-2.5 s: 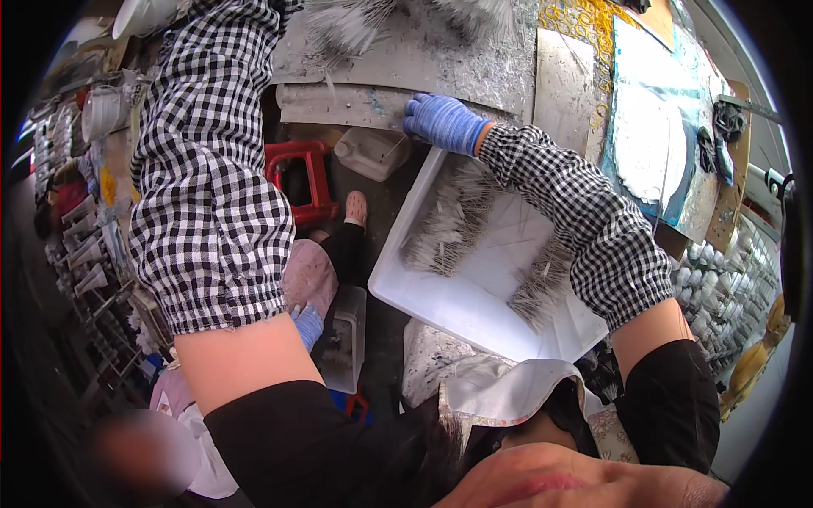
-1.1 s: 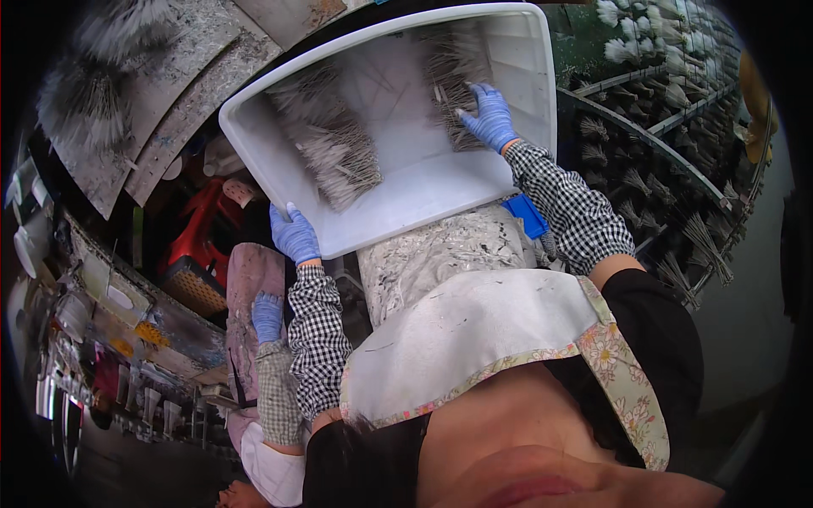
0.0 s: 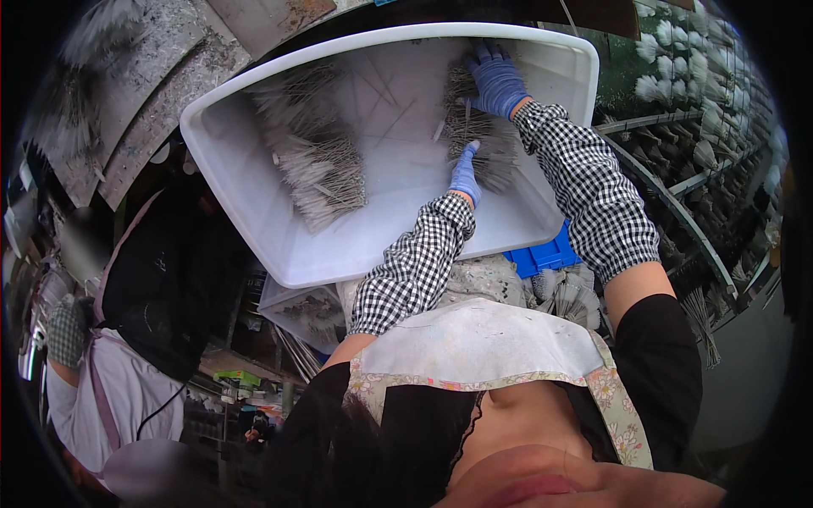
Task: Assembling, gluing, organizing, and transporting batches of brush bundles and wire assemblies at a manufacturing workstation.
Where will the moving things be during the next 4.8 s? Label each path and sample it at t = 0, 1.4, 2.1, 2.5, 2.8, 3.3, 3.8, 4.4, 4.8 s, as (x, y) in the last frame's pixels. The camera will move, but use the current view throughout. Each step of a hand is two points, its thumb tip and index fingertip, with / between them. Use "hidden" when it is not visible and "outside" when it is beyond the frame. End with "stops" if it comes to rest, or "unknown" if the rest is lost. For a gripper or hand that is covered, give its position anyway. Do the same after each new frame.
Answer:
bundle of wire brushes: (480, 124) (451, 158) (461, 160) (274, 89) (141, 29) (150, 31) (136, 34) (119, 39) (119, 39)
left hand: (475, 143)/(478, 147) (462, 145)/(457, 139) (469, 154)/(462, 145) (283, 93)/(294, 53) (132, 25)/(145, 18) unknown
right hand: (466, 93)/(467, 51) (467, 125)/(452, 134) (479, 139)/(453, 134) (313, 54)/(298, 40) outside/(171, 5) (186, 7)/outside (246, 4)/outside (467, 152)/(480, 134) (443, 169)/(449, 162)

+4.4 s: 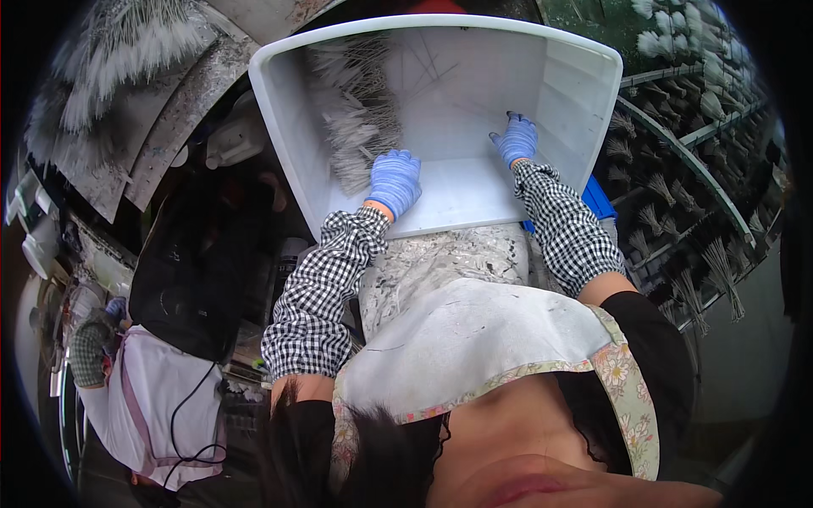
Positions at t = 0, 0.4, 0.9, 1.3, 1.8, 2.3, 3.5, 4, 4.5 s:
small bunch of loose wire brushes: (429, 70) (429, 70) (429, 70) (443, 93) (421, 81) (429, 119) (405, 125) (424, 154) (375, 78)
left hand: (418, 182)/(415, 162) (450, 165)/(446, 160) (426, 142)/(435, 142) (452, 113)/(428, 98) (432, 91)/(421, 87) (441, 133)/(437, 127) (421, 145)/(418, 133) (437, 168)/(440, 168) (395, 89)/(386, 71)
right hand: (496, 131)/(508, 113) (473, 150)/(479, 141) (492, 126)/(502, 127) (451, 63)/(442, 54) (455, 45)/(445, 41) (512, 59)/(502, 47) (418, 155)/(424, 148) (413, 133)/(404, 111) (420, 138)/(416, 154)

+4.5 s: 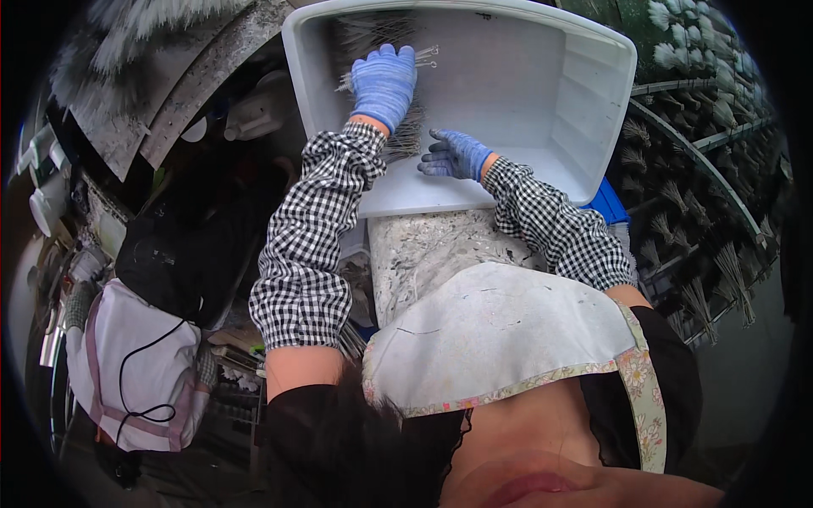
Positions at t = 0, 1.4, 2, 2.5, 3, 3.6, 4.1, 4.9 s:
large bundle of wire brushes: (387, 86) (393, 107) (411, 106) (445, 108) (327, 68) (157, 9) (172, 0) outside
left hand: (411, 75)/(403, 57) (404, 76)/(393, 41) (429, 79)/(426, 67) (457, 75)/(463, 60) (325, 17)/outside unknown
right hand: (433, 129)/(428, 148) (419, 101)/(406, 105) (442, 91)/(432, 89) (478, 96)/(467, 74) (357, 31)/(344, 17) unknown

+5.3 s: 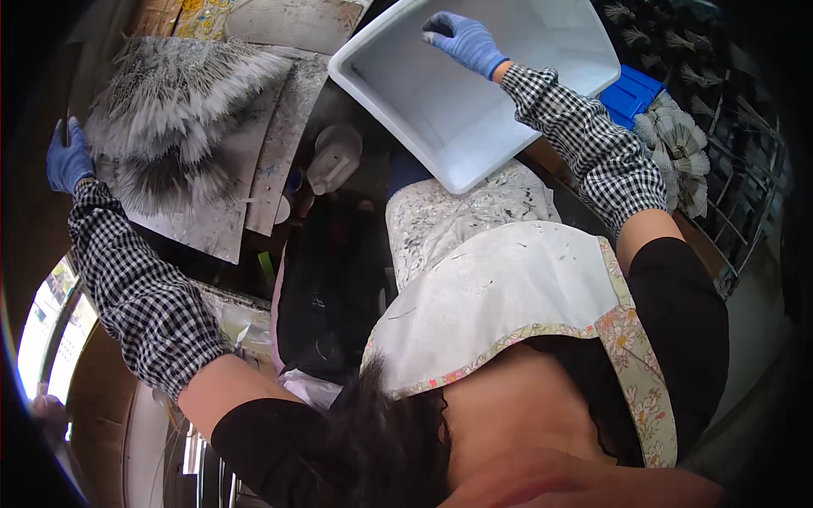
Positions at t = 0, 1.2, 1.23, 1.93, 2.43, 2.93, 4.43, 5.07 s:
white plastic bin: (473, 79) (431, 61) (453, 55) (534, 152) (613, 253) (637, 317) (670, 314) (692, 311)
single thin wire brush: hidden (392, 63) (408, 54) (537, 188) hidden hidden (612, 279) (634, 284)
left hand: (80, 111)/(67, 114) (356, 146)/(341, 135) (358, 145)/(345, 132) (335, 124)/(337, 106) (595, 190)/(620, 164) (647, 297)/(655, 286) (672, 298)/(671, 294) (706, 296)/(704, 293)
right hand: (427, 36)/(424, 26) (391, 67)/(395, 74) (393, 64)/(399, 69) (526, 183)/(520, 190) (536, 259)/(522, 251) (536, 278)/(532, 272) (614, 279)/(609, 276) (668, 315)/(666, 309)

